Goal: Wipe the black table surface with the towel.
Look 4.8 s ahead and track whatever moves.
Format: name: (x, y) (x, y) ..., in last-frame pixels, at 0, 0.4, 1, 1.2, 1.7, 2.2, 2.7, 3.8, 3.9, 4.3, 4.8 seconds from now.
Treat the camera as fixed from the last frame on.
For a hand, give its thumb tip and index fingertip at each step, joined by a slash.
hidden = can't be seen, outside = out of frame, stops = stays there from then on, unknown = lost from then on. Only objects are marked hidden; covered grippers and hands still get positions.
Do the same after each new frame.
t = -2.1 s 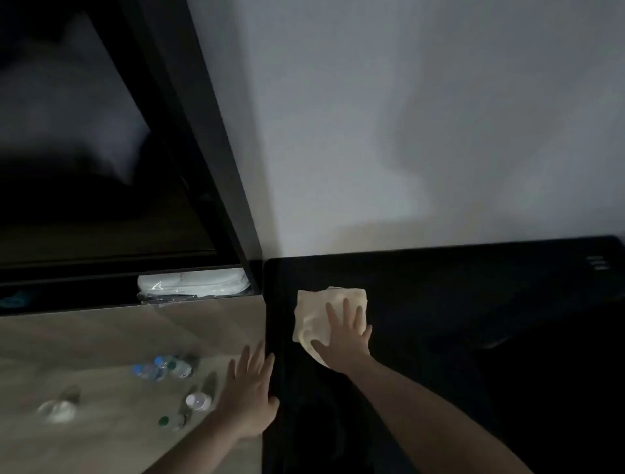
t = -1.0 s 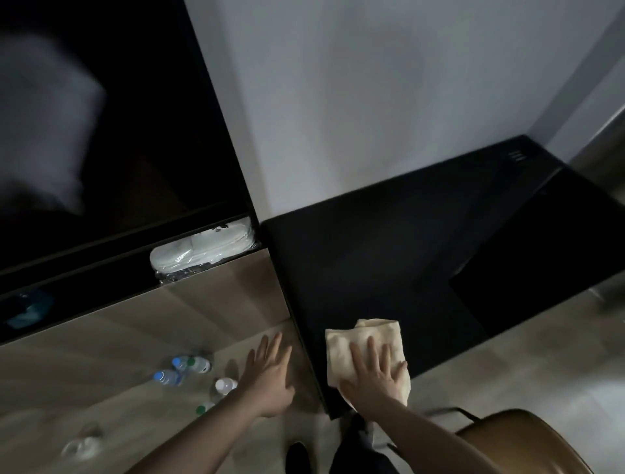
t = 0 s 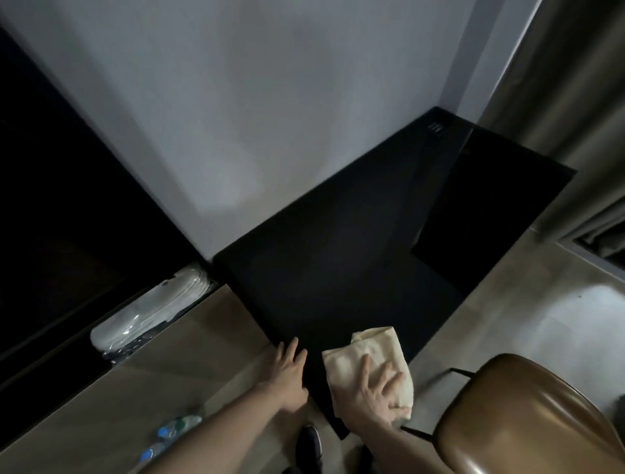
folded beige towel: (369, 372) (380, 359) (439, 294) (445, 289) (456, 279) (498, 233) (519, 212) (561, 164) (558, 163) (561, 168) (557, 165)
left hand: (303, 383)/(302, 344) (318, 370)/(323, 332) (374, 320)/(358, 288) (380, 321)/(364, 291) (379, 327)/(362, 289) (431, 265)/(418, 234) (455, 254)/(433, 221) (508, 207)/(476, 181) stops
right hand: (330, 384)/(370, 356) (349, 359)/(386, 341) (411, 292)/(444, 280) (416, 286)/(448, 275) (425, 276)/(456, 265) (469, 231)/(500, 222) (489, 211)/(514, 207) (538, 166)/(559, 157) (539, 163)/(558, 157) (541, 174)/(554, 163) (533, 168)/(549, 157)

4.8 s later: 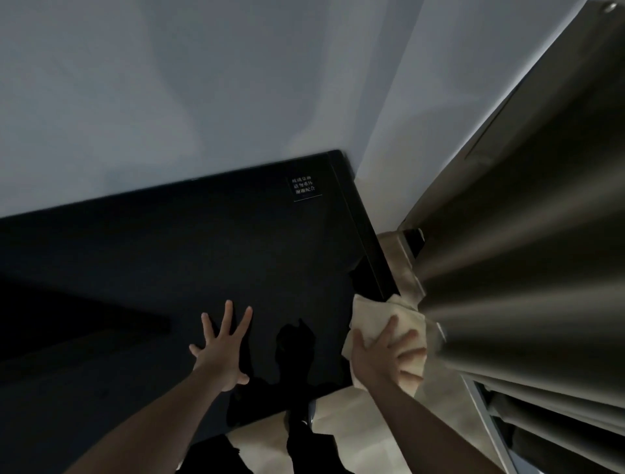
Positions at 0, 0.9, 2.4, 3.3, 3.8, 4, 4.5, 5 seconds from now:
folded beige towel: (387, 342) (333, 357) (270, 348) (236, 351) (152, 391) (66, 425) outside outside
left hand: (243, 381)/(247, 308) (178, 365)/(207, 303) (97, 363)/(123, 313) (49, 380)/(78, 325) outside outside outside outside
right hand: (352, 328)/(394, 320) (301, 333)/(343, 328) (238, 327)/(279, 316) (202, 329)/(246, 317) (119, 371)/(169, 358) (33, 404)/(92, 388) outside outside

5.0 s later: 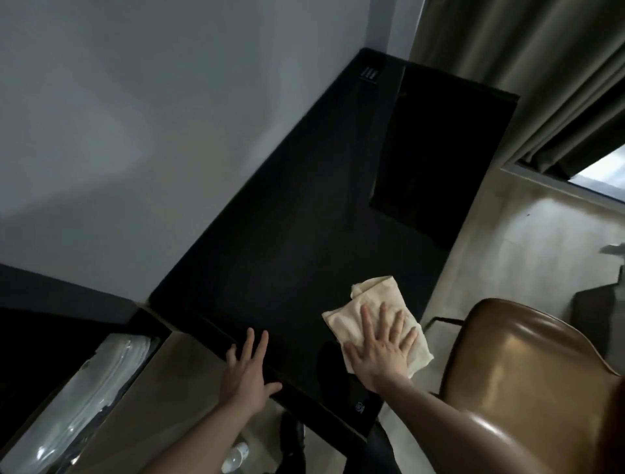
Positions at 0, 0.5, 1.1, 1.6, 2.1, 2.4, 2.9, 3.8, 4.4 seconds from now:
folded beige towel: (378, 327) (325, 394) (300, 390) (297, 383) (287, 373) (293, 360) (322, 312) (340, 299) (372, 230)
left hand: (282, 378)/(264, 327) (235, 388)/(249, 341) (320, 425)/(321, 369) (329, 408)/(307, 354) (328, 388)/(295, 342) (327, 373)/(303, 332) (356, 310)/(323, 291) (377, 293)/(345, 276) (399, 230)/(373, 205)
right hand: (347, 339)/(366, 304) (288, 391)/(321, 358) (350, 394)/(368, 358) (382, 374)/(384, 332) (382, 364)/(382, 325) (391, 334)/(389, 295) (400, 284)/(388, 254) (418, 259)/(406, 229) (444, 184)/(430, 165)

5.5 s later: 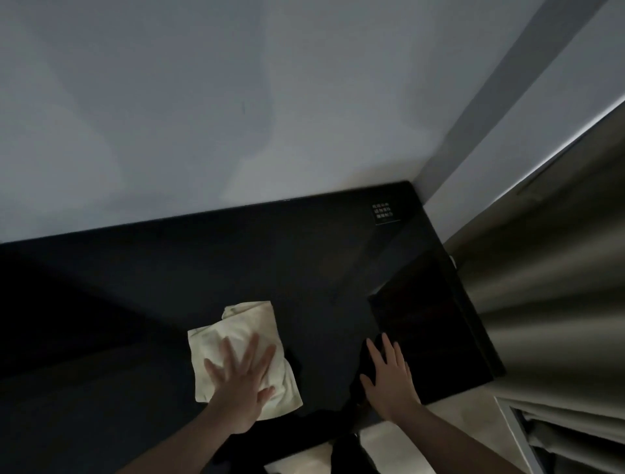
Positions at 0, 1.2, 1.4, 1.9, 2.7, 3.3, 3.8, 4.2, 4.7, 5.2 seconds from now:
folded beige towel: (243, 361) (400, 295) (392, 302) (413, 293) (440, 278) (424, 288) (426, 289) (384, 297) (293, 333) (289, 331)
left hand: (273, 386)/(269, 346) (415, 324)/(411, 288) (389, 333)/(397, 298) (422, 322)/(424, 288) (364, 353)/(334, 317) (326, 395)/(290, 343) (316, 398)/(288, 342) (230, 413)/(200, 359) (197, 431)/(178, 359) (149, 427)/(152, 362)
right hand: (361, 370)/(370, 335) (450, 345)/(473, 308) (449, 351)/(470, 309) (467, 353)/(477, 296) (444, 294)/(449, 254) (416, 302)/(431, 267) (406, 300)/(423, 262) (359, 312)/(376, 274) (262, 347)/(294, 306) (257, 344)/(290, 301)

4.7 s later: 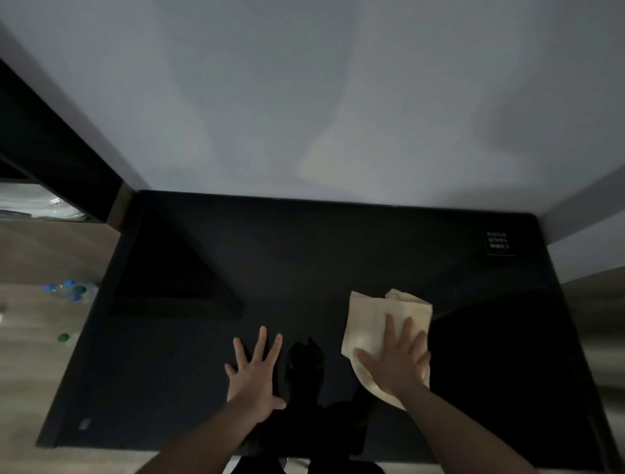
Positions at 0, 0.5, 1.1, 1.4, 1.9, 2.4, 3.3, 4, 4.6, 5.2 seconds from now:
folded beige towel: (388, 343) (385, 340) (286, 332) (211, 323) (120, 312) (90, 314) (126, 292) (221, 299) (230, 299) (333, 299)
left hand: (284, 404)/(278, 333) (247, 386)/(257, 328) (116, 349)/(94, 298) (103, 351)/(84, 297) (69, 356)/(86, 308) (109, 356)/(110, 301) (149, 315)/(144, 276) (234, 325)/(230, 287) (240, 319)/(236, 286) (345, 321)/(343, 290)
right hand: (355, 347)/(391, 316) (352, 342)/(389, 310) (257, 330)/(303, 308) (181, 323)/(231, 299) (90, 321)/(136, 286) (157, 342)/(187, 314) (223, 371)/(255, 336) (279, 386)/(302, 345) (323, 383)/(348, 347) (441, 375)/(456, 340)

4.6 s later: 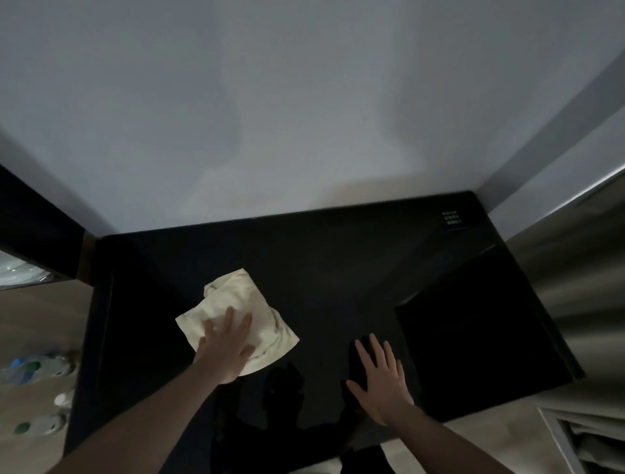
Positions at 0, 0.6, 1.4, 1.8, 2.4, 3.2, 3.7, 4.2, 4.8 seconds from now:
folded beige towel: (236, 324) (335, 298) (377, 291) (416, 281) (485, 259) (511, 249) (500, 252) (491, 241) (489, 250)
left hand: (251, 341)/(238, 309) (351, 316)/(340, 288) (385, 316)/(379, 282) (425, 306)/(416, 273) (492, 283)/(488, 252) (491, 272)/(482, 242) (432, 322)/(395, 274) (429, 323)/(393, 272) (423, 325)/(391, 272)
right hand: (347, 377)/(359, 338) (441, 340)/(444, 308) (468, 331)/(466, 297) (505, 300)/(504, 271) (528, 298)/(525, 285) (538, 294)/(544, 273) (493, 259)/(497, 234) (481, 245)/(489, 226) (475, 254)/(484, 242)

